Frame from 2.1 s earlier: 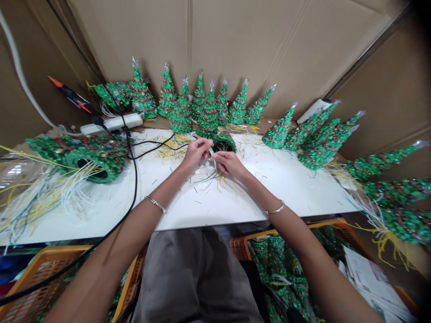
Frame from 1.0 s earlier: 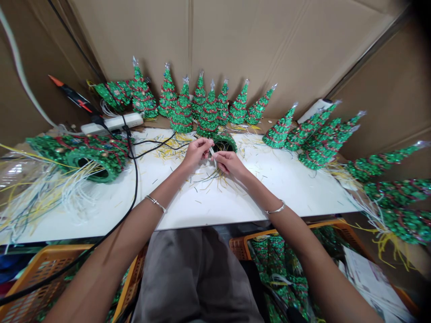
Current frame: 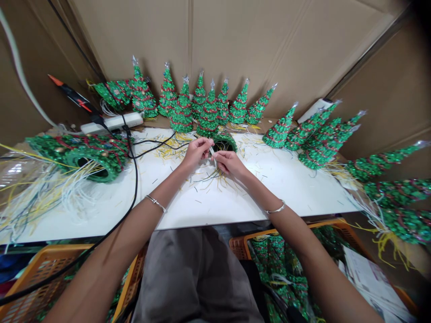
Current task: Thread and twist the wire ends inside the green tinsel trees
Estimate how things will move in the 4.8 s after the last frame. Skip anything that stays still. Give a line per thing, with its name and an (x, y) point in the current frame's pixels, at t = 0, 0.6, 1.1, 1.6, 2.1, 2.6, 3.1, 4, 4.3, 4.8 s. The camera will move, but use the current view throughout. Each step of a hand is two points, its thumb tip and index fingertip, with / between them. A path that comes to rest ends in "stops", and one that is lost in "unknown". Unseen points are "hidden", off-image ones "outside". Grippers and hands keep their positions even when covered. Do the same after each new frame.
white wire bundle: (213, 153) (213, 153) (213, 153) (214, 153) (212, 152) (213, 153) (216, 150) (220, 144) stops
green tinsel tree: (224, 144) (224, 144) (224, 144) (224, 144) (225, 142) (226, 143) (229, 139) stops
right hand: (213, 154)/(212, 161) (213, 154)/(212, 161) (213, 154)/(212, 161) (214, 153)/(213, 160) (214, 153)/(213, 160) (216, 153)/(214, 156) (216, 148)/(216, 156) (222, 145)/(217, 151) stops

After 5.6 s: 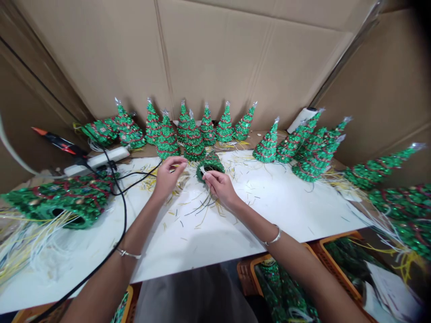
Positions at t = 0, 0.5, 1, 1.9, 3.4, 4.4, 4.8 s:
white wire bundle: (203, 171) (200, 174) (201, 173) (201, 175) (199, 176) (198, 182) (198, 182)
left hand: (185, 163)/(184, 162) (199, 171)/(197, 174) (200, 174)/(199, 172) (201, 176)/(198, 177) (191, 168)/(189, 170) (197, 177)/(195, 181) (196, 179)/(195, 180)
right hand: (206, 174)/(204, 179) (203, 176)/(202, 182) (204, 176)/(203, 182) (204, 177)/(202, 183) (203, 178)/(202, 184) (202, 183)/(201, 190) (202, 184)/(201, 191)

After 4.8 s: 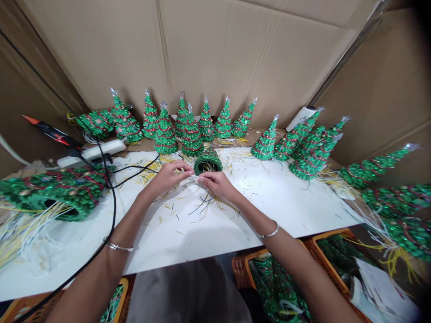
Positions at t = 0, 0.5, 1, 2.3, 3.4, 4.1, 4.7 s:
white wire bundle: (195, 177) (199, 177) (197, 175) (200, 168) (202, 168) (198, 171) (198, 172)
left hand: (194, 173)/(193, 175) (173, 156)/(173, 157) (194, 170)/(194, 173) (194, 168)/(197, 166) (200, 172)/(202, 167) (198, 167)/(194, 176) (195, 169)/(200, 168)
right hand: (199, 178)/(198, 185) (200, 176)/(200, 183) (201, 176)/(200, 182) (203, 171)/(201, 177) (204, 168)/(203, 174) (200, 173)/(199, 179) (201, 172)/(200, 178)

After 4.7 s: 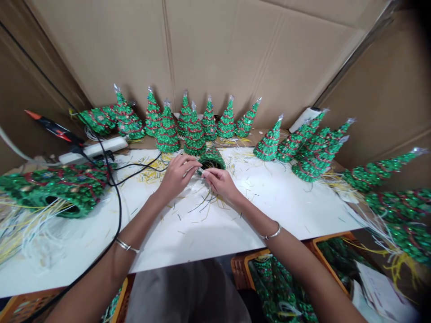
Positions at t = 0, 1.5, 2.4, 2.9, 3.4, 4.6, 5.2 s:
left hand: (199, 169)/(203, 167) (197, 163)/(198, 170) (200, 166)/(199, 171) (197, 164)/(193, 171) (203, 170)/(203, 170) (202, 167)/(199, 167) (197, 174)/(205, 168)

